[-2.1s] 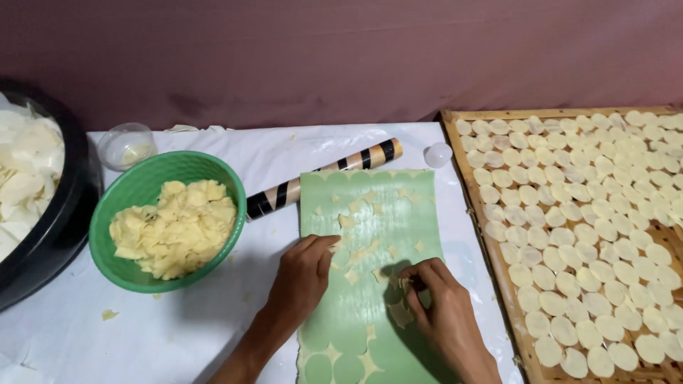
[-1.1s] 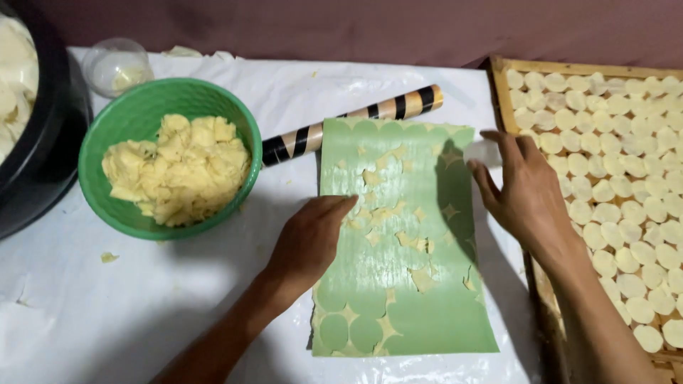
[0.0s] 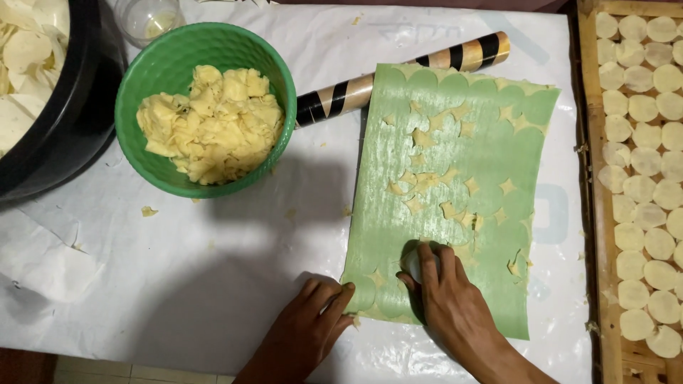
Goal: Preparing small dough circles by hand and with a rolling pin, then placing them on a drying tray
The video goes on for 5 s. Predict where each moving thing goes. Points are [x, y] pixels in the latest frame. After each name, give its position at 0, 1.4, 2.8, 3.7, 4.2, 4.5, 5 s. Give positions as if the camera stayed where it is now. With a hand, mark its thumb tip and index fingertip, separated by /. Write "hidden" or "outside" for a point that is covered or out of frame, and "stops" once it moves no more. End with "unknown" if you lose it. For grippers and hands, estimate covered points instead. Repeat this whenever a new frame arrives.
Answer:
small white plastic cutter cup: [419, 263] [488, 252] [544, 302] [528, 277] [501, 286] [430, 222] [483, 241]
green leaf-like mat: [448, 201] [434, 211] [434, 211] [430, 220] [431, 224] [435, 218] [430, 224]
bunch of yellow dough scraps: [435, 187] [435, 187] [435, 187] [435, 187] [435, 187] [415, 201] [411, 218]
left hand: [355, 326]/[357, 290] [413, 260]/[417, 252] [396, 161]/[386, 159] [363, 158]/[356, 154] [362, 159]/[358, 156] stops
right hand: [401, 278]/[426, 237] [479, 262]/[478, 237] [527, 314]/[556, 278] [504, 278]/[543, 261] [482, 287]/[506, 263] [401, 227]/[425, 218] [461, 246]/[482, 240]

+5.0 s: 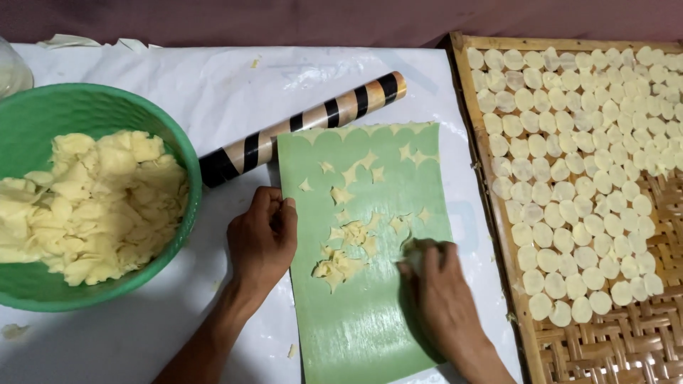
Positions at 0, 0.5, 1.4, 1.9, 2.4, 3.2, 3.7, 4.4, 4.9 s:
small white plastic cutter cup: [416, 258] [394, 225] [375, 194] [381, 153] [389, 207] [448, 103] stops
green leaf-like mat: [368, 256] [374, 258] [382, 259] [384, 264] [381, 265] [385, 272] stops
bunch of yellow dough scraps: [347, 251] [350, 252] [353, 262] [353, 262] [353, 262] [353, 262] [356, 257] [359, 232] [365, 231]
left hand: [289, 206]/[284, 204] [296, 207]/[292, 213] [304, 224]/[294, 179] [306, 226]/[301, 185] [305, 226]/[299, 181] [280, 214]/[275, 201] [330, 220]/[333, 225] [350, 250]/[353, 230] [346, 223]/[343, 221]
right hand: [399, 267]/[414, 256] [377, 235]/[387, 214] [363, 203]/[370, 170] [364, 156]/[382, 142] [377, 211]/[377, 187] [411, 138]/[406, 123] [384, 232]/[372, 208] [363, 245]/[363, 233] [385, 261]/[379, 226]

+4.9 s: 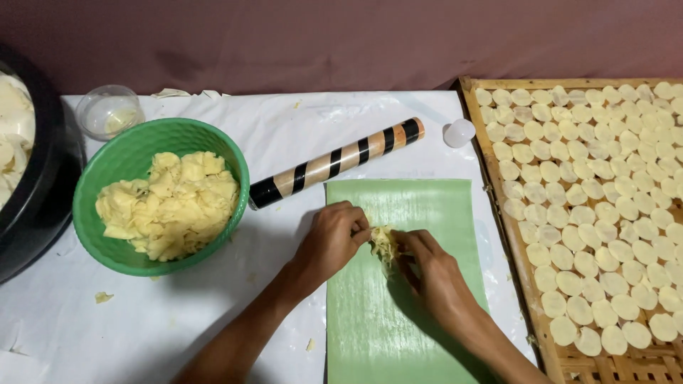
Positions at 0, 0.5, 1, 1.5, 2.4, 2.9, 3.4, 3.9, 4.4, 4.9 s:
black-striped rolling pin: [337, 161] [337, 161] [337, 161] [338, 168] [372, 156] [390, 202] [374, 233] [380, 230] [386, 215] [383, 241]
bunch of yellow dough scraps: [383, 244] [381, 239] [378, 240] [372, 232] [371, 240] [375, 240] [375, 247] [375, 247] [375, 247] [373, 258]
left hand: [366, 235]/[362, 232] [373, 231]/[375, 226] [363, 240]/[366, 236] [313, 203]/[304, 172] [331, 218]/[316, 188] [350, 243]/[340, 204] [344, 251]/[347, 219] [352, 197]/[335, 168] [361, 182]/[340, 153] [345, 256]/[351, 215]
right hand: [399, 270]/[395, 238] [394, 251]/[396, 240] [388, 264]/[384, 234] [362, 246]/[380, 223] [399, 257]/[404, 244] [374, 271]/[372, 249] [391, 208]/[399, 178] [393, 194]/[396, 166] [404, 181]/[407, 150] [387, 285]/[397, 262]

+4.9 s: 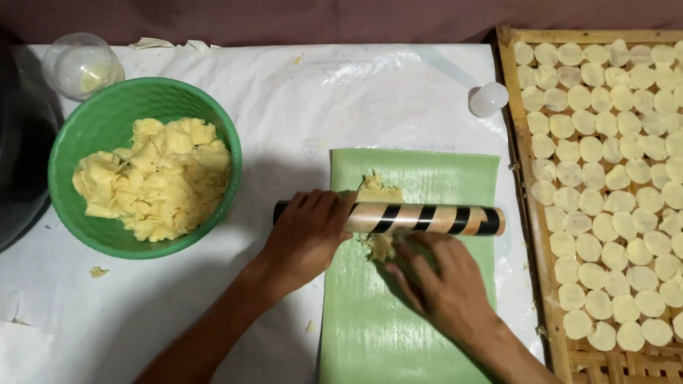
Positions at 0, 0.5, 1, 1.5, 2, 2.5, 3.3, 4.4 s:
black-striped rolling pin: [390, 218] [404, 176] [389, 208] [391, 213] [397, 178] [398, 183] [401, 198] [389, 230]
bunch of yellow dough scraps: [378, 235] [375, 217] [378, 176] stops
left hand: [346, 233]/[354, 192] [341, 218]/[335, 178] [372, 224]/[360, 179] [369, 228]/[352, 178] [378, 134]/[360, 87] [372, 151]/[356, 109] [376, 186]/[360, 146] [361, 230]/[346, 187]
right hand: [387, 268]/[401, 245] [383, 221]/[385, 216] [409, 181]/[416, 146] [404, 223]/[428, 177] [425, 144]/[435, 112] [413, 162]/[429, 130] [418, 198]/[438, 153] [404, 235]/[424, 187]

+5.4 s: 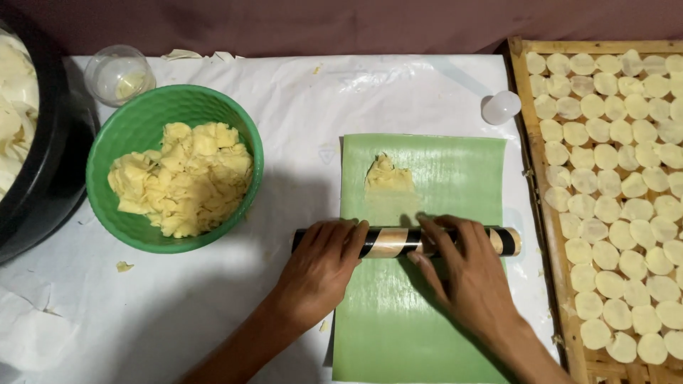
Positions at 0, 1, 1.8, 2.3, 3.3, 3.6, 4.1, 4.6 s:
black-striped rolling pin: [407, 242] [406, 204] [412, 214] [415, 227] [417, 243] [413, 211] [412, 253] [401, 259]
green leaf-like mat: [423, 259] [423, 259] [423, 259] [423, 259] [423, 259] [423, 259] [423, 259] [417, 297]
left hand: [352, 255]/[365, 223] [365, 218]/[367, 181] [380, 214]/[363, 175] [378, 225]/[363, 185] [378, 260]/[369, 218] [384, 158]/[359, 118] [379, 271]/[367, 227] [366, 274]/[367, 243]
right hand: [410, 257]/[422, 216] [414, 176]/[424, 150] [418, 207]/[427, 167] [420, 235]/[439, 187] [431, 266]/[433, 226] [420, 171]/[437, 141] [437, 232]/[434, 200] [413, 209]/[395, 182]

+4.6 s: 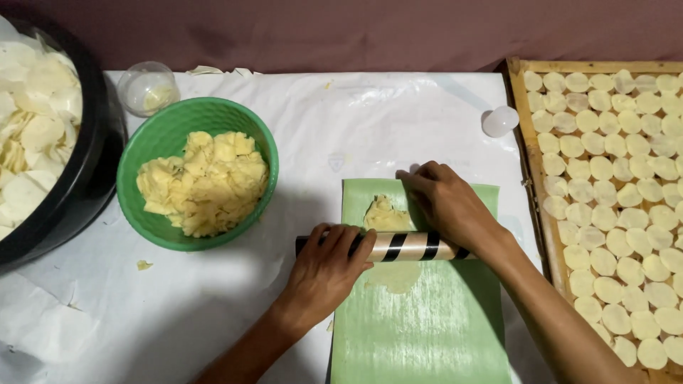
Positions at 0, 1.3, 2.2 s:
black-striped rolling pin: [403, 246] [405, 222] [413, 206]
left hand: [370, 261]/[371, 230] [374, 244]/[362, 198] [384, 219]/[375, 181]
right hand: [416, 200]/[399, 175] [409, 231]/[416, 193] [409, 183]/[422, 143]

